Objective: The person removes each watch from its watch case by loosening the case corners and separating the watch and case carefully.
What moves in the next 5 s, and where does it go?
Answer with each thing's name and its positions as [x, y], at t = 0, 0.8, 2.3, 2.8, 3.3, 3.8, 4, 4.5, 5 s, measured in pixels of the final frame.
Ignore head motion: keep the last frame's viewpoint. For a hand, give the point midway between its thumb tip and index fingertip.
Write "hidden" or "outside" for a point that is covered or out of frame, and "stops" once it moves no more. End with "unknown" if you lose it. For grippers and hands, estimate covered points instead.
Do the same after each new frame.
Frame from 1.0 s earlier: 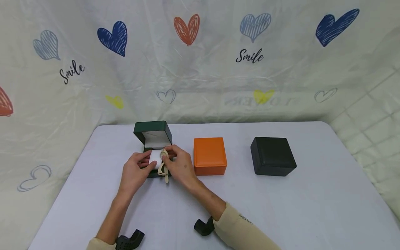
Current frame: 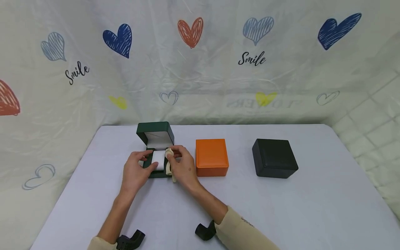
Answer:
cream round-faced watch: [169, 160] [170, 163] [170, 161] [163, 164] [160, 168] [157, 171] [156, 172] [154, 176] [153, 180]
left hand: [159, 158] [153, 158] [155, 161] [167, 167] [163, 170] [161, 173] [160, 174] [159, 178] [157, 182]
right hand: [173, 152] [173, 154] [172, 155] [166, 158] [164, 161] [162, 165] [162, 166] [161, 170] [160, 177]

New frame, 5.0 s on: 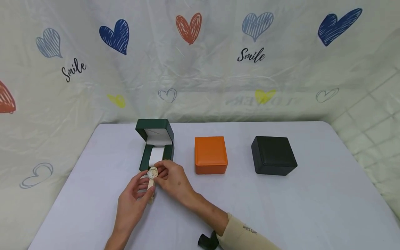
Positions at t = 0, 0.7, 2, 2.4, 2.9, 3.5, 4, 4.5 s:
cream round-faced watch: [152, 178] [149, 184] [149, 193] stops
left hand: [156, 180] [154, 184] [151, 188] [152, 189] [152, 188] [153, 182] [167, 174] [186, 173]
right hand: [159, 175] [157, 180] [158, 185] [158, 186] [158, 188] [165, 183] [187, 165] [212, 151]

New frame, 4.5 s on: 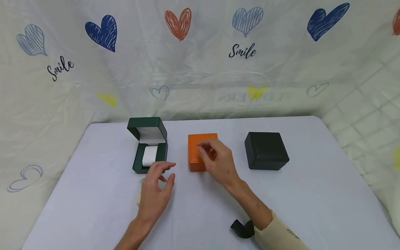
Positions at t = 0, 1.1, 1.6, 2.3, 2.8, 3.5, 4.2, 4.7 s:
left hand: [179, 171] [191, 161] [192, 158] [195, 157] [197, 158] [197, 157] [197, 158] [199, 162]
right hand: [204, 148] [216, 142] [215, 143] [216, 147] [217, 149] [218, 148] [219, 144] [218, 138]

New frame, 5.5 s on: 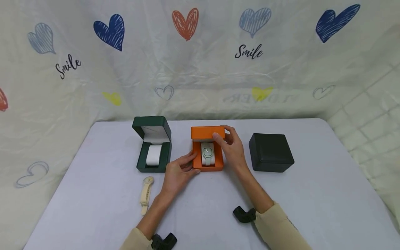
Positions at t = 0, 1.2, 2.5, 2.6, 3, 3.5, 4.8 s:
right hand: [222, 131] [222, 125] [222, 127] [222, 129] [224, 133] [222, 139] [212, 151]

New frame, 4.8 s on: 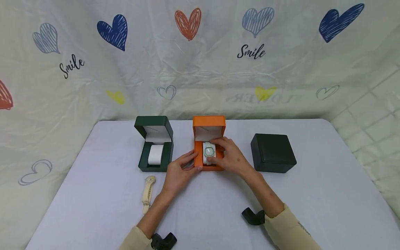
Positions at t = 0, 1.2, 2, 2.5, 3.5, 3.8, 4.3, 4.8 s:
white square-faced watch: [209, 151] [209, 153] [210, 152] [210, 150] [205, 153] [204, 154] [203, 157] [203, 159]
left hand: [205, 161] [205, 161] [205, 161] [205, 161] [202, 152] [202, 152] [202, 153] [202, 155]
right hand: [213, 151] [213, 153] [214, 151] [214, 149] [208, 152] [208, 153] [206, 156] [205, 159]

